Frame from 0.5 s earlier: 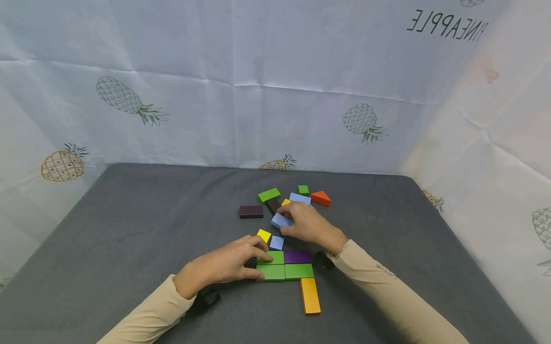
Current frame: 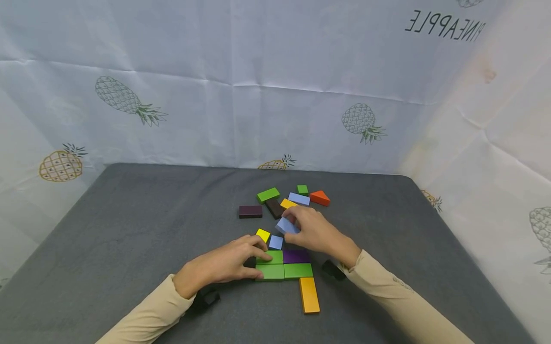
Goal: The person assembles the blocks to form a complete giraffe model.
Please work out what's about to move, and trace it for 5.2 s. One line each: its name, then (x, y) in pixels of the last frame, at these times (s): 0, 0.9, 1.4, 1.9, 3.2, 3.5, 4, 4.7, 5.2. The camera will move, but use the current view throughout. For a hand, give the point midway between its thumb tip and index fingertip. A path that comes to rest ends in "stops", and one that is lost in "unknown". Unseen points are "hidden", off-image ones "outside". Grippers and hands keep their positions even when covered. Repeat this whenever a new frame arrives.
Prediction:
light blue rectangular block: (288, 227) (287, 252) (286, 270) (279, 290) (267, 305) (265, 301) stops
right hand: (284, 228) (284, 254) (280, 272) (272, 292) (262, 320) (259, 315) (257, 311) (277, 273) (286, 248)

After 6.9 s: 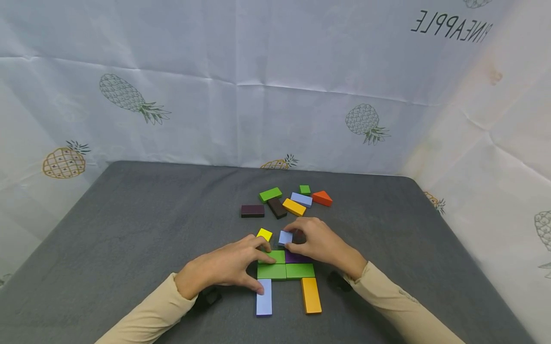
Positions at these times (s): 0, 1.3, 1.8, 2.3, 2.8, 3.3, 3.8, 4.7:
light blue square block: (286, 238) (286, 266) (279, 290) (273, 304) (268, 322) (266, 326) stops
right hand: (284, 242) (285, 272) (278, 296) (272, 310) (266, 327) (266, 333) (265, 334) (279, 281)

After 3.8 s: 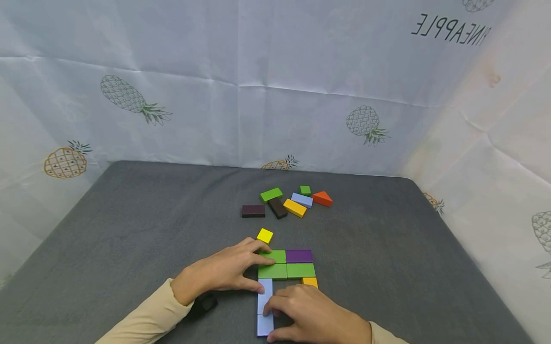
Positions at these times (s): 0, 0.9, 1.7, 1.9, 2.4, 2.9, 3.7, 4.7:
yellow square block: (265, 236) (265, 236) (265, 236) (265, 236) (265, 236) (265, 238) (276, 233) (299, 246)
left hand: (269, 281) (270, 282) (270, 282) (270, 282) (268, 291) stops
right hand: (266, 333) (280, 280) (277, 247) (276, 243) (268, 242) (262, 243) (273, 238) (297, 251)

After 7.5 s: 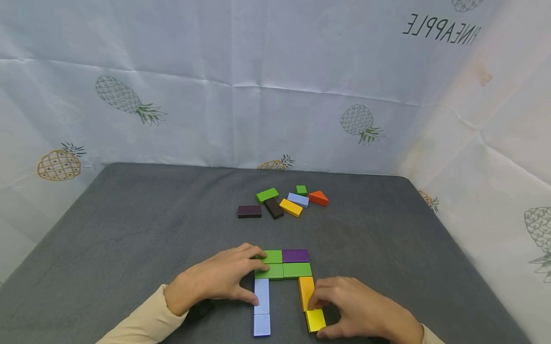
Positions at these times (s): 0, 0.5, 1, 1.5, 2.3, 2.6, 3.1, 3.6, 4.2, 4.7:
right hand: (312, 329) (312, 330) (311, 327) (308, 312) (302, 250) (297, 235) (289, 220) (285, 212) (286, 212) (292, 216)

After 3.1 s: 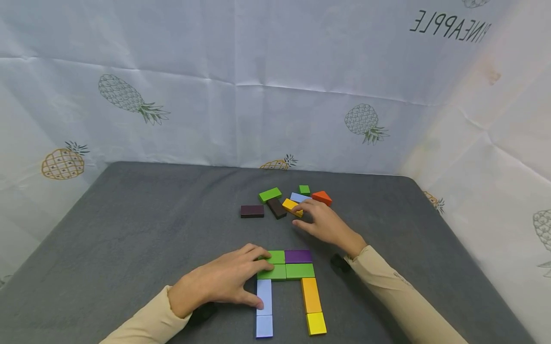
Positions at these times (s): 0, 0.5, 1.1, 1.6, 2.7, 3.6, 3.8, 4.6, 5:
orange-yellow rectangular block: (294, 207) (293, 207) (293, 209) (300, 216) (316, 234) (319, 248) (319, 251) stops
right hand: (292, 220) (288, 212) (289, 212) (295, 216) (311, 231) (315, 247) (315, 249) stops

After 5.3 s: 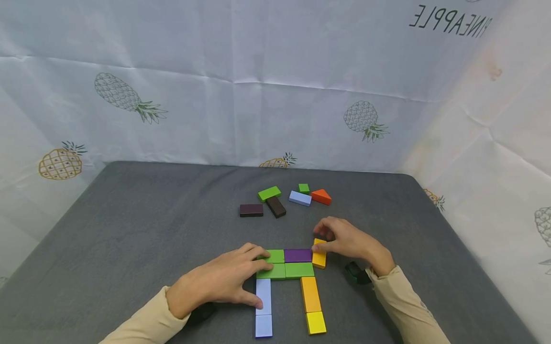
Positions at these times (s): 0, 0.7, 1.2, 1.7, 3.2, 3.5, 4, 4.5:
light blue rectangular block: (300, 199) (300, 199) (300, 199) (300, 198) (306, 205) (310, 207) (317, 213) (321, 221)
right hand: (315, 244) (307, 221) (302, 207) (298, 202) (300, 206) (305, 207) (313, 212) (316, 219)

